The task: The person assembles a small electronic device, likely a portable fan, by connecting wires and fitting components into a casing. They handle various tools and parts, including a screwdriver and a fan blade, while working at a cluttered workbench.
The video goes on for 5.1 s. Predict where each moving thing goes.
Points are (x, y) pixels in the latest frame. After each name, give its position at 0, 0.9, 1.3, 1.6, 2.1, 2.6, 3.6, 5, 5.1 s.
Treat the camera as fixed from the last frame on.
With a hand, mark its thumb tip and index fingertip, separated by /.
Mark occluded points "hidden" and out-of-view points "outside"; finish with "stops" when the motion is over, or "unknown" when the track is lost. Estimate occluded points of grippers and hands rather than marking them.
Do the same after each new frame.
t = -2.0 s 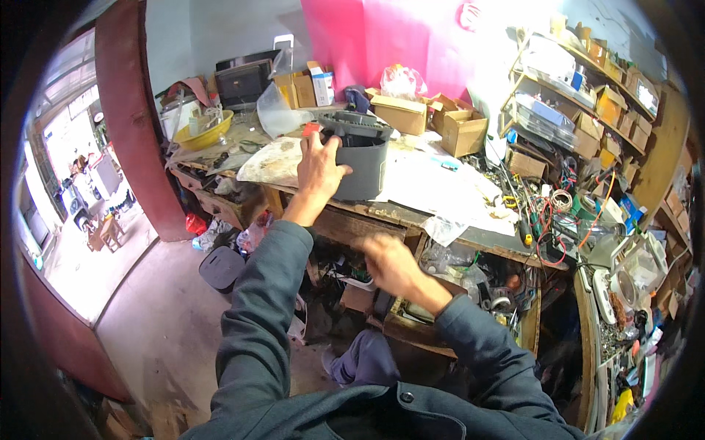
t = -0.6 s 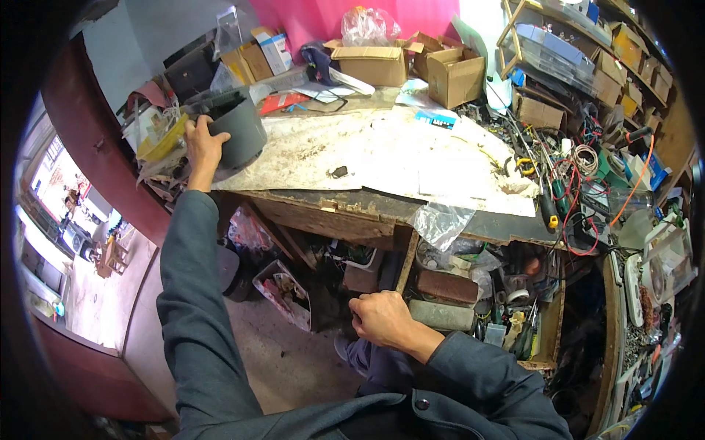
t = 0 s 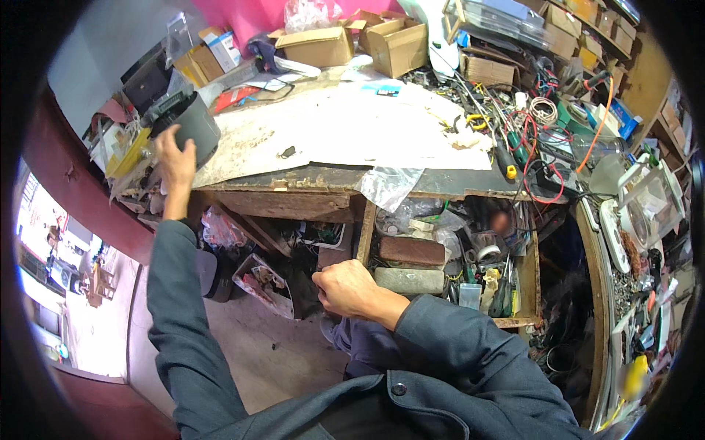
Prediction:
small clear zip bag: (389, 187) (351, 206) (419, 179) (515, 76) (515, 99) stops
left hand: (189, 140)/(178, 126) (330, 215)/(337, 215) (381, 256)/(376, 234) (406, 276)/(402, 255) (406, 286)/(406, 275) (410, 292)/(407, 282) (404, 282)/(399, 273) stops
right hand: (323, 292)/(328, 287) (376, 226)/(401, 182) (445, 165)/(444, 169) (489, 132)/(488, 112) (431, 262)/(428, 253) (429, 278)/(428, 271) (439, 277)/(438, 271) stops

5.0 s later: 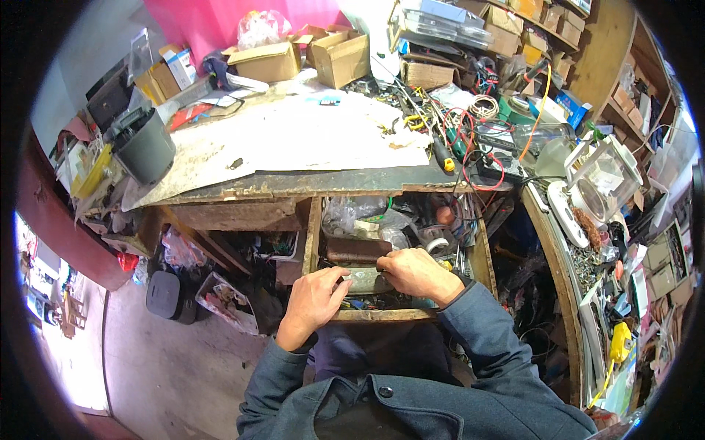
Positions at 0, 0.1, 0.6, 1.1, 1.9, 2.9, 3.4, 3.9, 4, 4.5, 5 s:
right hand: (388, 276)/(389, 270) (389, 276)/(389, 270) (387, 271)/(387, 266) (371, 207)/(369, 200) (384, 91)/(394, 97) (406, 112)/(411, 105) (359, 141)/(363, 139) (371, 126)/(376, 127) (380, 117)/(383, 120) (424, 119)/(423, 119) (419, 132)/(420, 133)

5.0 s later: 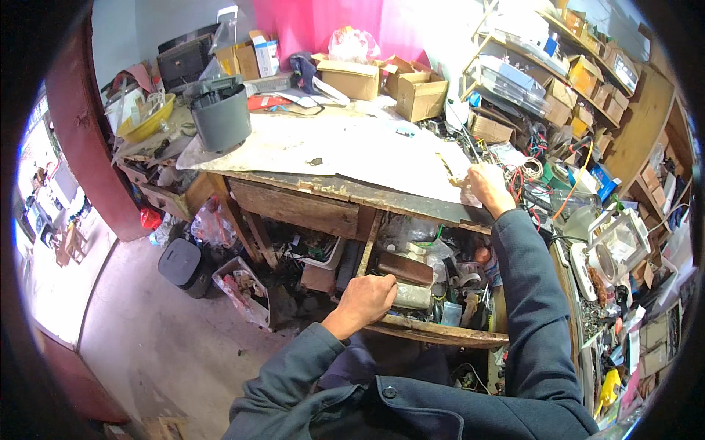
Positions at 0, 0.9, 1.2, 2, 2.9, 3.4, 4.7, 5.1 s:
right hand: (475, 178)/(475, 179) (422, 282)/(417, 275) (423, 287)/(417, 280) (423, 291)/(419, 285) (422, 297)/(419, 289) (412, 301)/(410, 295) stops

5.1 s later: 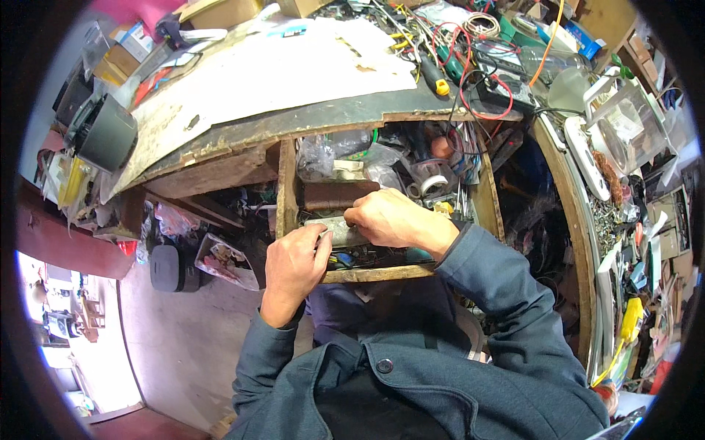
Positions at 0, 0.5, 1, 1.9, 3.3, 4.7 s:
right hand: (363, 228)/(362, 221) (365, 228)/(363, 221) (364, 200)/(357, 189) (323, 157)/(327, 145) (357, 159)/(353, 135) (369, 143)/(362, 130)

